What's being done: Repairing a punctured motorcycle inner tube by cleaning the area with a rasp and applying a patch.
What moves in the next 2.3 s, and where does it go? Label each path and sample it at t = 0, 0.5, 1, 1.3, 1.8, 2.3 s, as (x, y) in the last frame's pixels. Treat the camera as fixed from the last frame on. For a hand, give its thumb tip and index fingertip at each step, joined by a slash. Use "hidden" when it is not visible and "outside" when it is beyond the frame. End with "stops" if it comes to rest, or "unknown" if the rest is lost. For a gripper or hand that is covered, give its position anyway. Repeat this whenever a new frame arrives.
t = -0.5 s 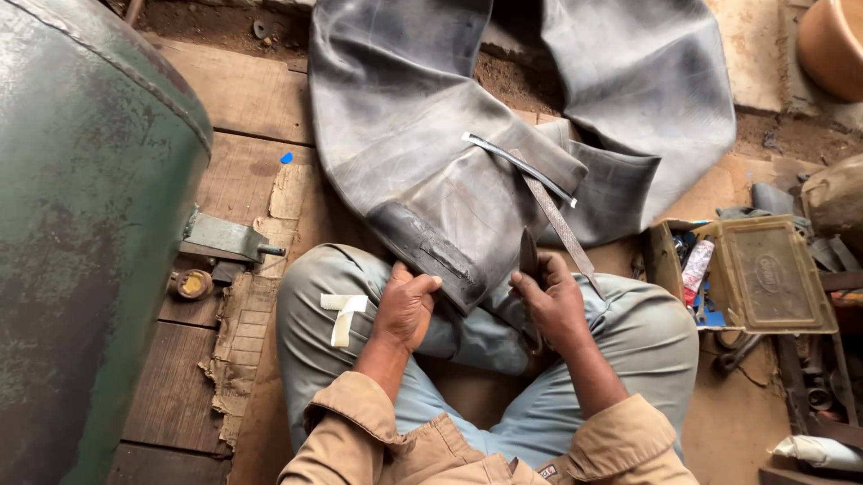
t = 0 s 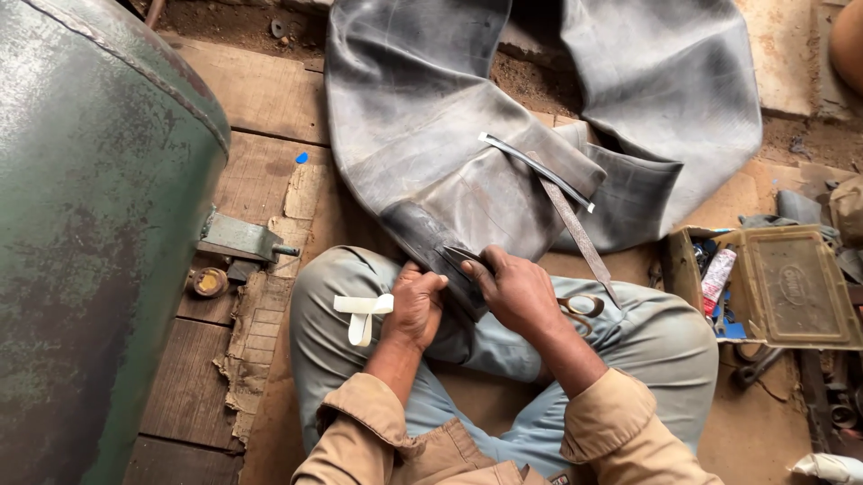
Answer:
right hand: (466, 266)/(489, 272) (450, 260)/(473, 265) (456, 258)/(477, 260) (466, 251)/(481, 256) (470, 259)/(487, 263) (469, 263)/(485, 266)

